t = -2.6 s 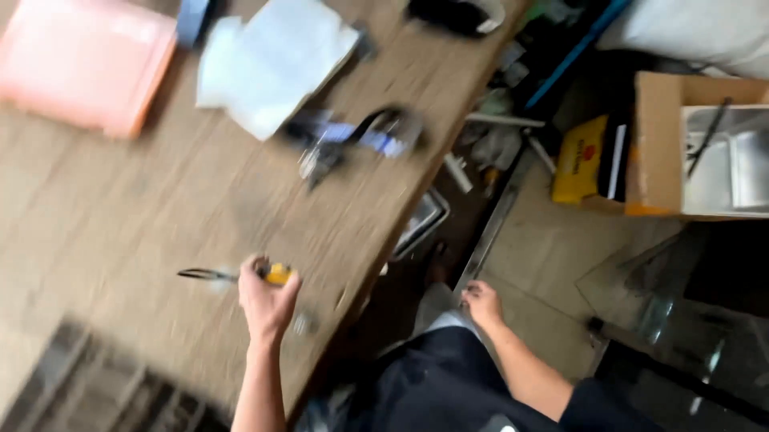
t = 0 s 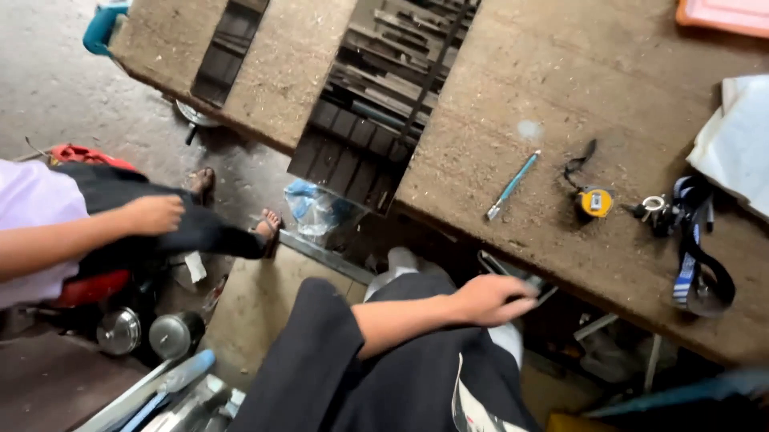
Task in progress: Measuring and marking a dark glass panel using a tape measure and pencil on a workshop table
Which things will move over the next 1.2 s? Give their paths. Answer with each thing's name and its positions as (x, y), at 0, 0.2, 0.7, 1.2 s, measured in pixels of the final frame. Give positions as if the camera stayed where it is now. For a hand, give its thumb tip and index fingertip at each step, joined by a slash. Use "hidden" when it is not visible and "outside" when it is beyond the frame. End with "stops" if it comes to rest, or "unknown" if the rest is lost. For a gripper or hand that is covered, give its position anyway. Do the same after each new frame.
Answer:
long blue straightedge: hidden (614, 213) (433, 167) (372, 48)
left hand: (533, 304)/(529, 300) (563, 266)/(560, 243) (428, 171)/(424, 198) (404, 75)/(386, 27)

